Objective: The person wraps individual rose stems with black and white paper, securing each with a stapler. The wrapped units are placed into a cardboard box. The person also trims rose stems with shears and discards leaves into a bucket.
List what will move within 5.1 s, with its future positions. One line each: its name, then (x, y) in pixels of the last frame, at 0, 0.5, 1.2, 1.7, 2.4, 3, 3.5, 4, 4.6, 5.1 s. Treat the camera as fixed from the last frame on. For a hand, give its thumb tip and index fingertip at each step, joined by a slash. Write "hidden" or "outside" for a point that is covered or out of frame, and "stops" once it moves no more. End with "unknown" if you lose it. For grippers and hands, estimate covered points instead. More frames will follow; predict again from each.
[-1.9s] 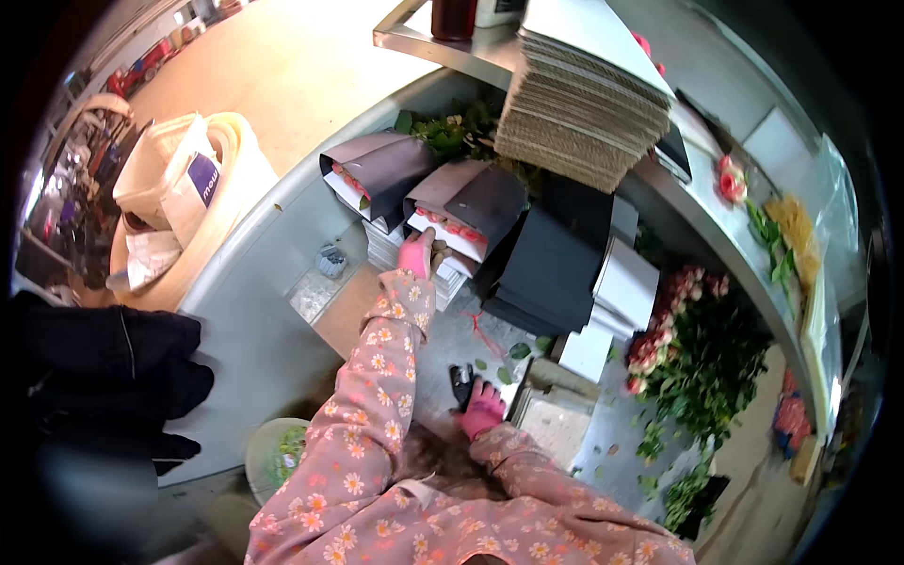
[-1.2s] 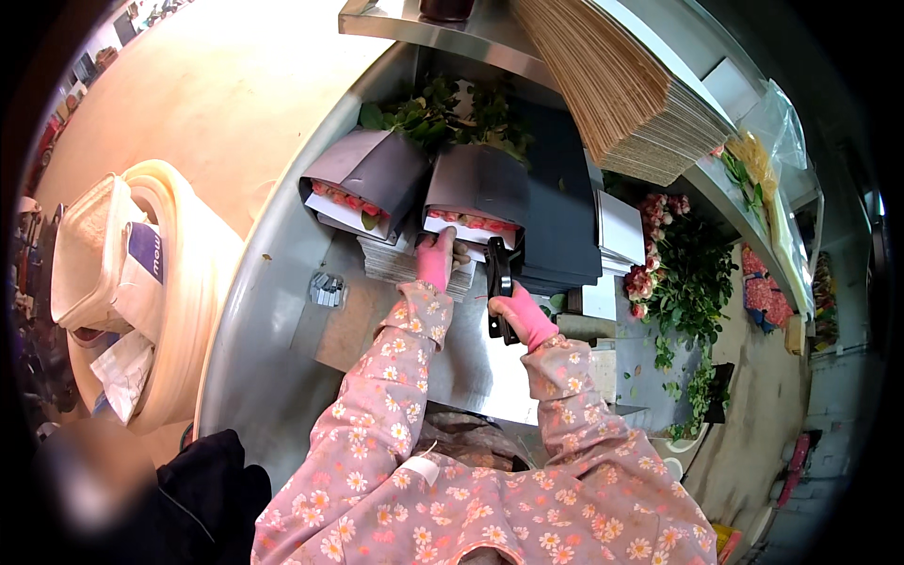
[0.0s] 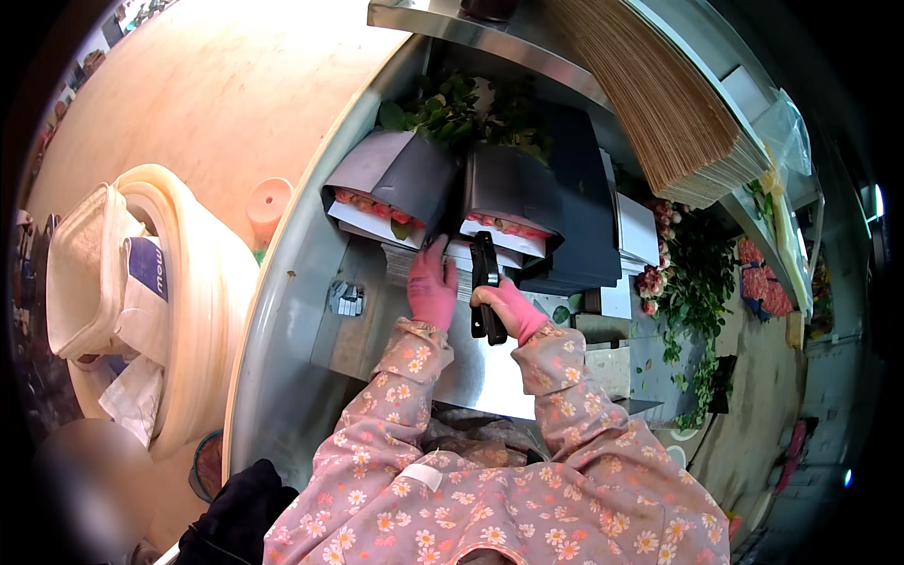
rose bouquet wrapped in black paper: (391, 184) (391, 184) (391, 184) (391, 184) (393, 182) (408, 179) (391, 163) (406, 167) (404, 162) (401, 174)
left hand: (451, 256)/(441, 237) (453, 240)/(447, 226) (458, 237)/(449, 239) (409, 254)/(406, 254) (354, 207)/(362, 220) (369, 220)/(366, 210) (358, 210)/(360, 201) (373, 201)/(379, 213) (376, 194)/(385, 206) (367, 199)/(372, 228)
right hand: (477, 292)/(477, 302) (473, 287)/(477, 290) (462, 281)/(471, 270) (461, 268)/(472, 276) (463, 275)/(470, 276) stops

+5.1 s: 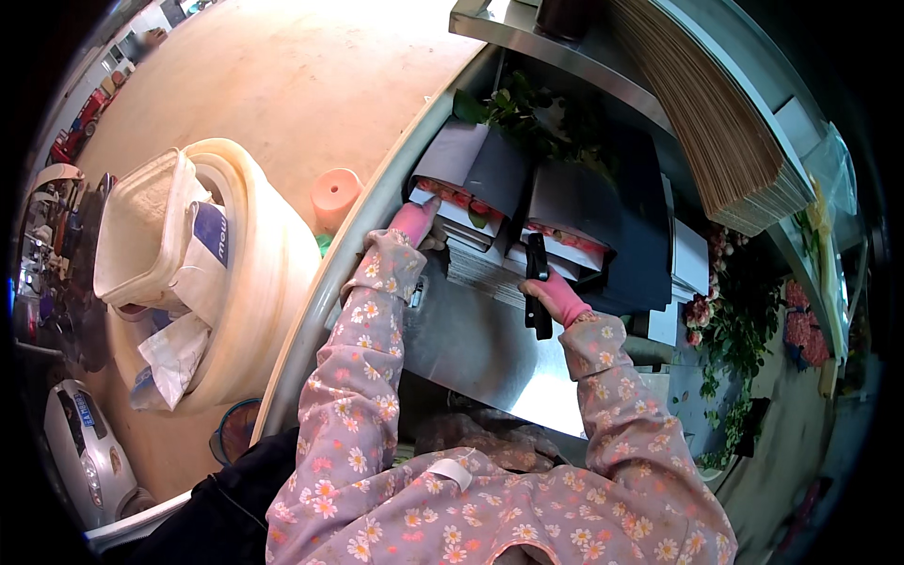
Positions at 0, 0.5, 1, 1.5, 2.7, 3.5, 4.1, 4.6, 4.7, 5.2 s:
black plier stapler: (537, 285) (481, 276) (470, 275) (457, 270) (484, 274) (482, 267) (434, 243) (466, 339) (506, 355) (560, 356)
black wrapping paper sheet: (641, 229) (641, 229) (641, 229) (641, 229) (641, 229) (641, 229) (641, 229) (641, 229) (641, 229) (632, 252)
left hand: (435, 197)/(438, 226) (430, 197)/(435, 216) (433, 198)/(436, 210) (437, 201)/(439, 213) (464, 215)/(460, 229) (424, 198)/(430, 212) (399, 259)/(401, 254) (373, 344)/(373, 335) (378, 361)/(377, 352) (553, 370)/(555, 356)
right hand: (520, 286)/(528, 280) (466, 279)/(478, 276) (454, 268)/(477, 273) (447, 263)/(454, 271) (471, 266)/(483, 268) (467, 262)/(483, 259) (420, 235)/(439, 234) (451, 337)/(469, 330) (494, 366)/(513, 349) (623, 313)/(629, 291)

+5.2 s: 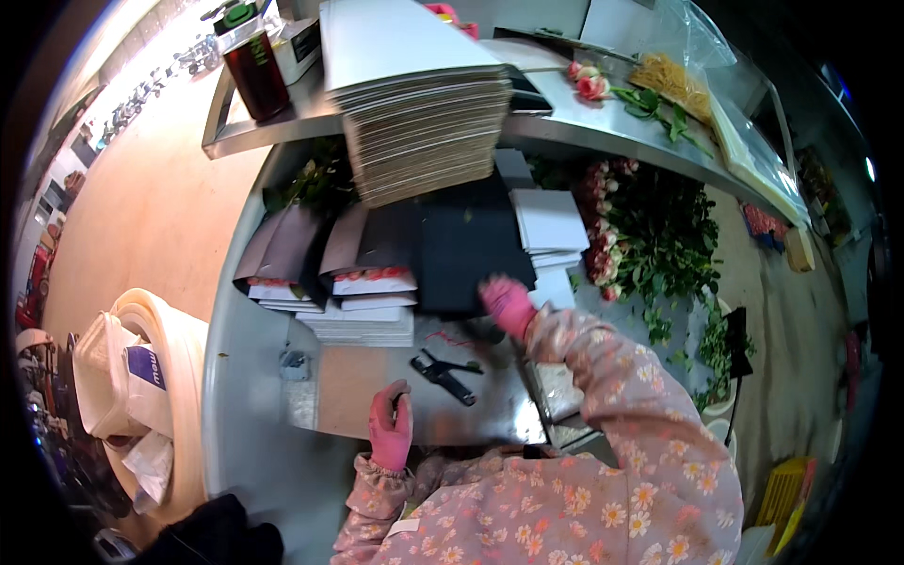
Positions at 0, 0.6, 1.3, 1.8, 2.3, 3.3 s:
black wrapping paper sheet: (469, 251) (625, 386) (603, 386) (594, 391) (602, 387) (591, 392)
white paper sheet: (548, 219) (548, 219) (660, 290) (580, 384) (583, 380) (570, 387)
left hand: (403, 400)/(399, 387) (622, 401)/(618, 395) (577, 406)/(577, 380) (567, 414)/(550, 428) (591, 368)/(587, 353) (572, 384)/(574, 363)
right hand: (490, 313)/(487, 289) (583, 228)/(586, 232) (661, 282)/(653, 286) (588, 373)/(599, 370) (593, 366)/(599, 354) (614, 258)/(611, 253)

